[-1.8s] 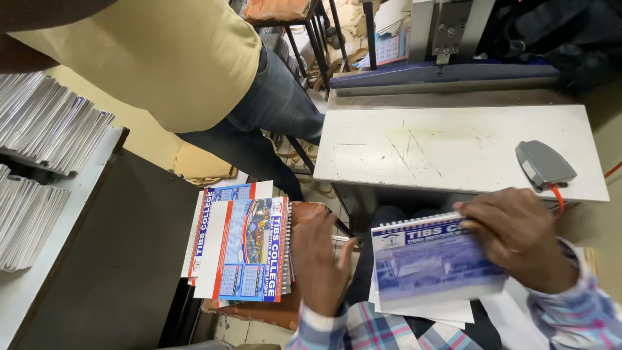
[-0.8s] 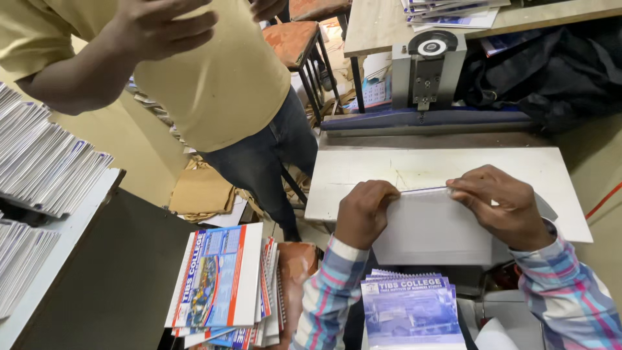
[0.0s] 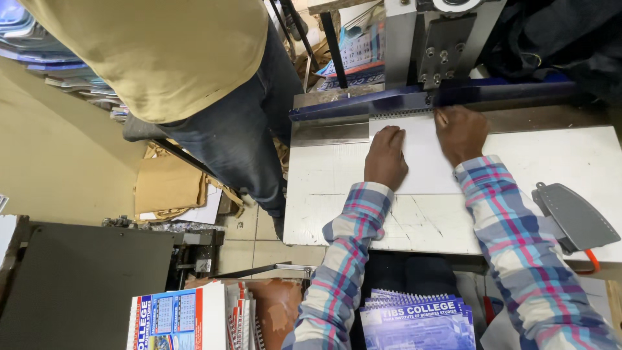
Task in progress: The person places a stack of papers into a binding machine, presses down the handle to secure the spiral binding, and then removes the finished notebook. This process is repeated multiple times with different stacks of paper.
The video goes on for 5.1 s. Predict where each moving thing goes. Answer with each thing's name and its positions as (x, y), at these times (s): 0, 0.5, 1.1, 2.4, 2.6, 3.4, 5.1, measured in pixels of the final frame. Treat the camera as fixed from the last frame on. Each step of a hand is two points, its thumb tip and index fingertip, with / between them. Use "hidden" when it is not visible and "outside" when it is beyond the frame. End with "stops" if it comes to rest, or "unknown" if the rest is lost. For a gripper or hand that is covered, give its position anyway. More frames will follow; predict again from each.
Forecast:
spiral-bound TIBS College calendar: (416, 154) (415, 154) (416, 145) (439, 156) (450, 244) (397, 299) (404, 283)
spiral-bound TIBS College calendar: (177, 332) (177, 332) (177, 332) (177, 332) (177, 332) outside hidden
left hand: (398, 148)/(402, 133) (398, 134)/(390, 116) (410, 189)/(409, 172) (359, 121)/(357, 126) (380, 241)/(390, 257) outside unknown
right hand: (437, 111)/(441, 123) (414, 130)/(419, 115) (415, 150)/(417, 131) (470, 243)/(476, 216) (547, 339)/(529, 348) outside (273, 281)/(256, 266)

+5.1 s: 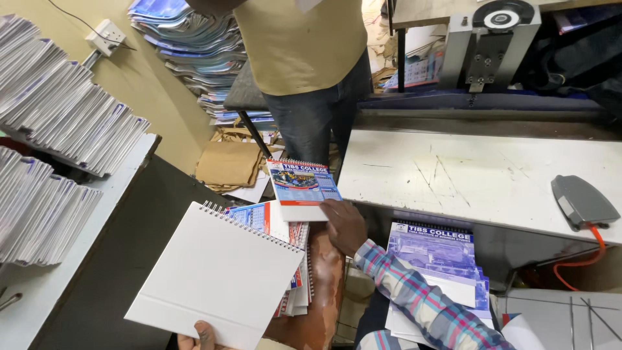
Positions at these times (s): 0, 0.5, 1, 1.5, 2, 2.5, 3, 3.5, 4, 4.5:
spiral-bound TIBS College calendar: hidden (220, 289) (404, 197) (483, 199) (465, 198) (459, 145) (459, 145) (463, 144) (465, 142) (469, 131)
spiral-bound TIBS College calendar: (304, 189) (265, 227) (261, 236) stops
right hand: (329, 223)/(319, 206) (300, 264)/(285, 254) (474, 202)/(463, 190) (510, 170)/(506, 161) (481, 158)/(481, 163) (474, 120)/(478, 120) (460, 124)/(473, 115) (461, 138)/(473, 128) (568, 180)/(580, 167) (559, 183)/(583, 162)

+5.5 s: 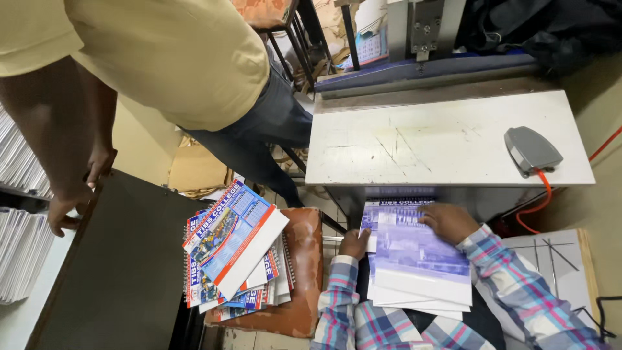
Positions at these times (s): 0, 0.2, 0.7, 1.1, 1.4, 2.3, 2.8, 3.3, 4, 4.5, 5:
spiral-bound TIBS College calendar: (236, 238) (236, 238) (234, 230) (280, 212) (386, 164) (424, 150) (422, 124) (417, 124) (420, 117) (424, 110) (464, 159)
left hand: (368, 228)/(362, 230) (365, 233)/(359, 235) (315, 232)/(293, 213) (276, 242)/(266, 238) (322, 174)/(311, 163) (412, 131)/(413, 125) (412, 100)/(409, 88) (419, 148)/(416, 131) (411, 140)/(412, 129) (406, 116)/(410, 110) (392, 136)/(401, 143)
right hand: (422, 216)/(418, 209) (425, 212)/(420, 213) (396, 227)/(391, 210) (370, 222)/(363, 174) (427, 157)/(420, 151) (434, 102)/(440, 113) (421, 93)/(429, 87) (420, 97)/(428, 87) (512, 132)/(516, 124) (496, 142)/(507, 116) (488, 156)/(485, 157)

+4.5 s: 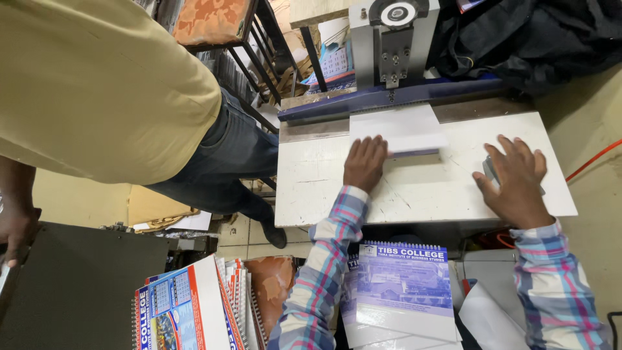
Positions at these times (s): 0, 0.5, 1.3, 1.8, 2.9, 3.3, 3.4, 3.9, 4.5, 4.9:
spiral-bound TIBS College calendar: (396, 131) (443, 193) (404, 254) stops
spiral-bound TIBS College calendar: (183, 311) (183, 311) (228, 333) (404, 207) (393, 145) (391, 148) (392, 147) (383, 147) (392, 140) (390, 140)
left hand: (378, 148)/(382, 141) (365, 190)/(376, 194) outside (382, 222)/(373, 209) (383, 127)/(373, 111) (379, 126)/(369, 115) (377, 127)/(367, 116) (390, 177)/(384, 155) (384, 170)/(386, 159) (384, 170)/(385, 160)
right hand: (476, 175)/(485, 147) (481, 233)/(478, 235) (322, 348)/(304, 305) (430, 206)/(420, 193) (395, 121)/(399, 109) (396, 122)/(403, 110) (396, 123)/(404, 106) (394, 123)/(401, 107) (488, 172)/(502, 149) (485, 170)/(504, 148)

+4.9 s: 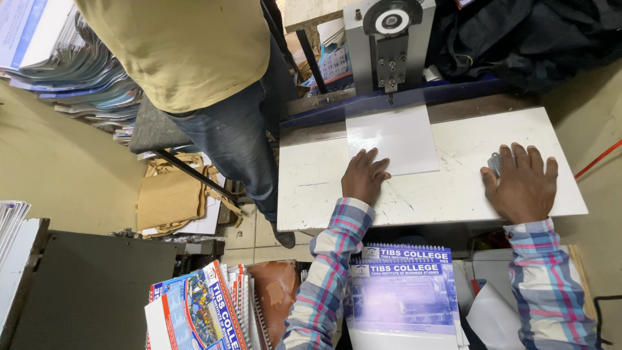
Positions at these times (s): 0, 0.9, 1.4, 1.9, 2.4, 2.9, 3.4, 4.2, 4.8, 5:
spiral-bound TIBS College calendar: (392, 141) (427, 244) (400, 300) (404, 311) stops
spiral-bound TIBS College calendar: (196, 314) (196, 314) (199, 320) (368, 259) (401, 194) (389, 146) (391, 142) (394, 137) (394, 130) (407, 138)
left hand: (385, 172)/(386, 162) (347, 240)/(348, 226) outside/(246, 345) (329, 285)/(331, 283) (369, 161)/(371, 157) (374, 137)/(376, 126) (383, 133)/(375, 119) (386, 171)/(385, 159) (383, 136)/(378, 136) (361, 92)/(351, 100)
right hand: (486, 170)/(506, 148) (459, 291)/(450, 291) (328, 324)/(307, 298) (400, 267)/(392, 251) (406, 154)/(407, 149) (401, 108)/(405, 118) (392, 123)/(394, 109) (483, 168)/(496, 147) (465, 182)/(477, 148) (438, 189)/(436, 163)

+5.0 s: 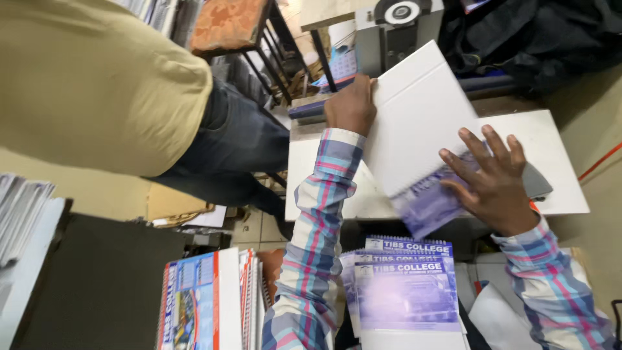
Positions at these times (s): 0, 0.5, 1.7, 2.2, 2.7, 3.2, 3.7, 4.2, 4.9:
spiral-bound TIBS College calendar: (418, 131) (409, 279) (404, 302) stops
spiral-bound TIBS College calendar: (200, 303) (200, 303) (367, 222) (403, 196) (398, 146) (399, 140) (396, 140) (400, 137) (404, 127)
left hand: (376, 85)/(366, 92) (289, 245)/(246, 234) (308, 241)/(302, 219) (373, 157)/(376, 157) (389, 140)/(390, 131) (390, 123)/(381, 109) (395, 175)/(392, 156) (387, 167)/(390, 156) (379, 144)/(383, 136)
right hand: (446, 178)/(445, 151) (419, 266)/(409, 240) (398, 206)/(401, 212) (416, 155)/(417, 154) (416, 110)/(423, 119) (397, 119)/(405, 108) (396, 122)/(404, 110) (493, 164)/(504, 147) (485, 174)/(501, 148)

